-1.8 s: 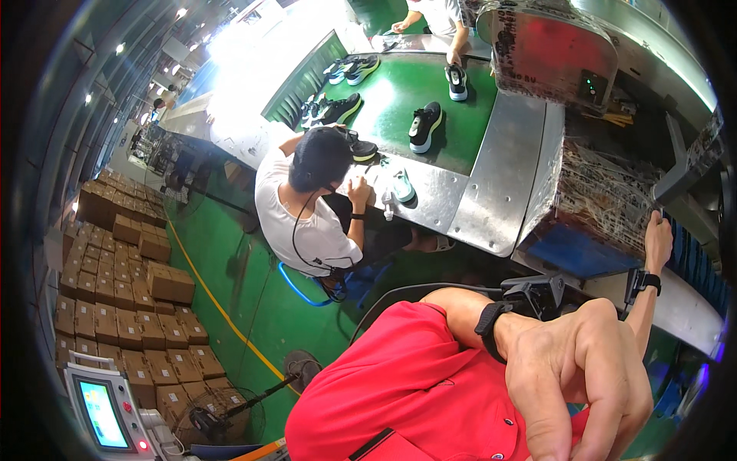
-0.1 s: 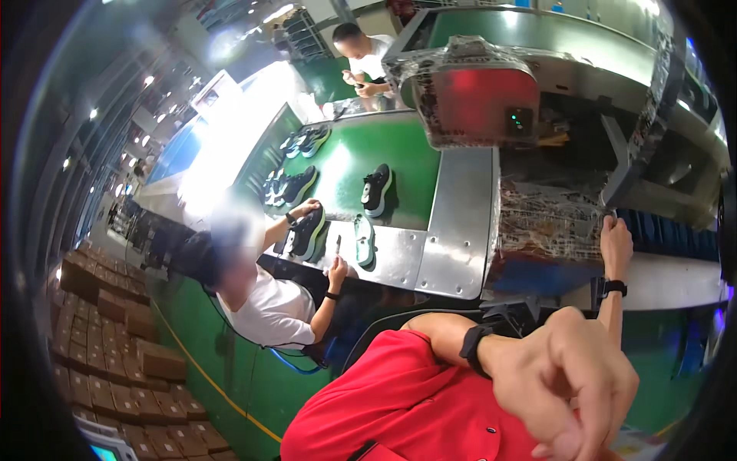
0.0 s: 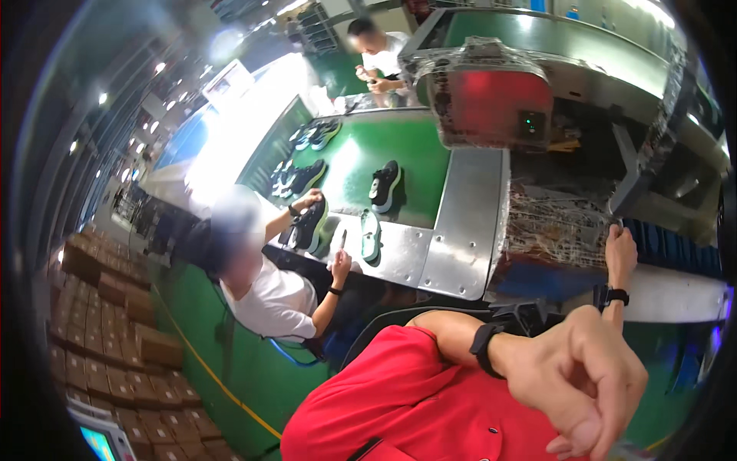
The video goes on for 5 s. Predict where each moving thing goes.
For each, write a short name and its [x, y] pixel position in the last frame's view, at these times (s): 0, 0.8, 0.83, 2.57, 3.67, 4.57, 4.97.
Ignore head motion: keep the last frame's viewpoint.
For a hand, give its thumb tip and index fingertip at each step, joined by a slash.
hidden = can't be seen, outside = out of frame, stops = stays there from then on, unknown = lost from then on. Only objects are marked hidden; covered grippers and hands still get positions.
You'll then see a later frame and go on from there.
black sneaker with lime and blue sole: hidden hidden hidden hidden [592, 54] [511, 27] [520, 35]
left hand: [571, 460]/outside outside/[604, 445] outside/[602, 444] [500, 446]/outside [608, 50]/[600, 30] [534, 29]/outside [548, 36]/[528, 18]
right hand: [616, 225]/[619, 235] [615, 222]/[624, 226] [614, 221]/[624, 225] [619, 220]/[628, 224] [601, 246]/[617, 244] stops

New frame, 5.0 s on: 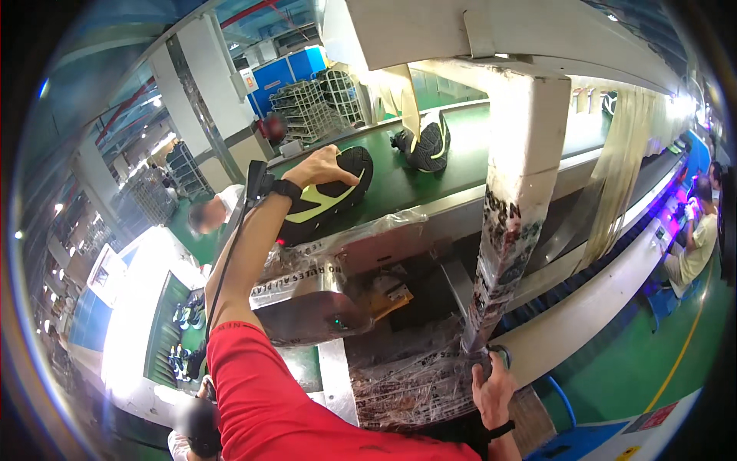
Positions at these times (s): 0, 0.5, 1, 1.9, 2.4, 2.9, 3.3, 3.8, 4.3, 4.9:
black sneaker with lime and blue sole: [326, 194] [309, 165] [450, 390] [437, 378] [458, 453] hidden hidden hidden hidden hidden
left hand: [354, 182]/[334, 161] [298, 165]/[249, 122] [367, 389]/[380, 354] [412, 427]/[417, 404] [415, 455]/[447, 432] unknown
right hand: [477, 368]/[493, 353] [484, 359]/[498, 344] [501, 425]/[491, 398] [440, 393]/[473, 361] outside unknown

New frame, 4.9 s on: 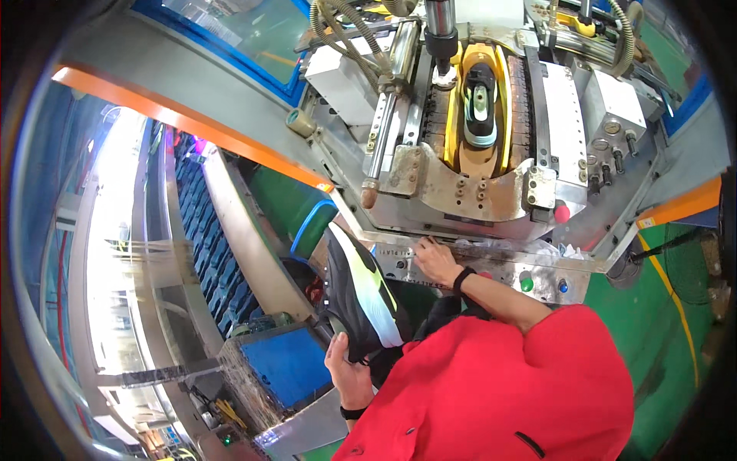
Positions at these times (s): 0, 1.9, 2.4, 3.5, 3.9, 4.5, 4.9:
black sneaker with lime and blue sole: [359, 300] [353, 456] [361, 458] stops
black sneaker with lime and blue sole: hidden [183, 440] [165, 449] [572, 203] [634, 213] [495, 113] [479, 110]
black sneaker with lime and blue sole: hidden hidden hidden [497, 113] [482, 97] [395, 212] [319, 282]
left hand: [340, 337]/[346, 330] [362, 448]/[364, 456] [284, 449]/[282, 432] [491, 157]/[486, 155] [482, 112]/[471, 107] [355, 252]/[363, 238] [310, 325]/[310, 319]
right hand: [420, 257]/[417, 249] [180, 432]/[166, 434] [134, 432]/[133, 428] [592, 245]/[612, 212] [649, 234]/[667, 212] [485, 92]/[502, 76] [459, 108]/[469, 80]

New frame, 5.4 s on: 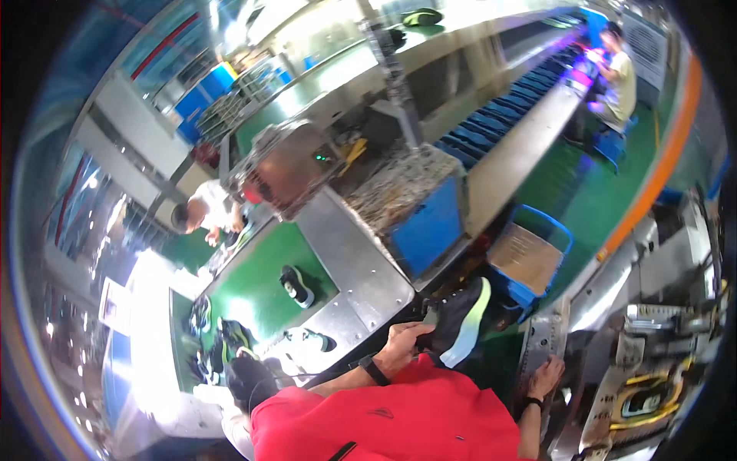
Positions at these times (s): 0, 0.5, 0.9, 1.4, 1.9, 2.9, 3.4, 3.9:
black sneaker with lime and blue sole: [456, 323] [344, 292] [305, 277] stops
black sneaker with lime and blue sole: [391, 39] [391, 39] [391, 39] [389, 42] [369, 37] [601, 450] hidden [653, 418]
left hand: [431, 327]/[434, 324] [335, 298]/[336, 300] [312, 294]/[306, 297] [320, 295]/[314, 294] [332, 212]/[362, 212] [602, 436]/[618, 417] [639, 405]/[648, 389] [613, 363]/[613, 365]
right hand: [545, 364]/[552, 356] [545, 215]/[548, 206] [357, 71]/[351, 62] [345, 58]/[330, 62] [281, 26]/[291, 14] outside unknown

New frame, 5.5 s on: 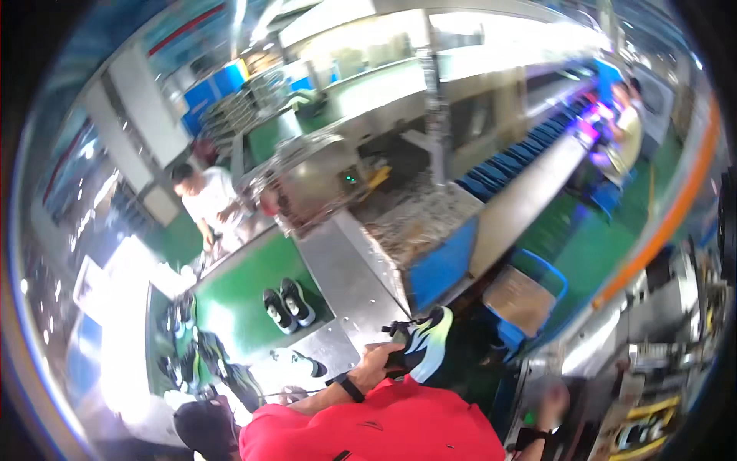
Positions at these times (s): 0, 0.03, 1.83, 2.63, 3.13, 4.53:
black sneaker with lime and blue sole: [419, 343] [411, 343] [264, 264] stops
black sneaker with lime and blue sole: [309, 101] [309, 101] [261, 111] [587, 298] hidden [655, 417]
black sneaker with lime and blue sole: hidden hidden hidden [642, 428] [642, 428] [582, 325]
left hand: [401, 348]/[401, 345] [392, 344]/[393, 345] [339, 300]/[341, 301] [541, 299]/[556, 301] [629, 424]/[631, 409] [543, 312]/[544, 310]
right hand: [550, 387]/[553, 383] [558, 379]/[559, 376] [250, 83]/[255, 64] [598, 354]/[614, 329] unknown

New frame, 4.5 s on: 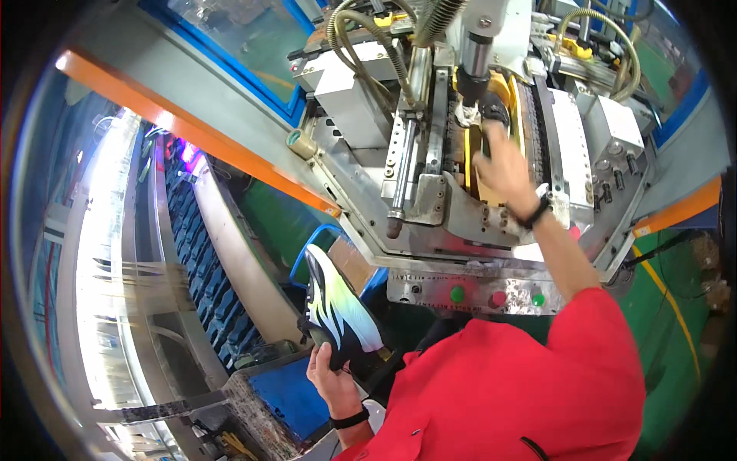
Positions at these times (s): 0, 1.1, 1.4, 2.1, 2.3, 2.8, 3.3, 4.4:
black sneaker with lime and blue sole: [494, 124] [470, 298] hidden hidden hidden hidden hidden hidden
black sneaker with lime and blue sole: [339, 309] [375, 383] [383, 422] outside outside hidden hidden hidden
left hand: [325, 345]/[326, 337] [379, 404]/[376, 395] [387, 430]/[387, 426] outside outside outside [276, 438]/[268, 433] [281, 427]/[273, 429]
right hand: [479, 152]/[489, 136] [440, 396]/[432, 398] outside [231, 350]/[225, 338] [230, 331]/[233, 320] [230, 362]/[242, 353] [234, 369]/[245, 360] [242, 383]/[238, 371]

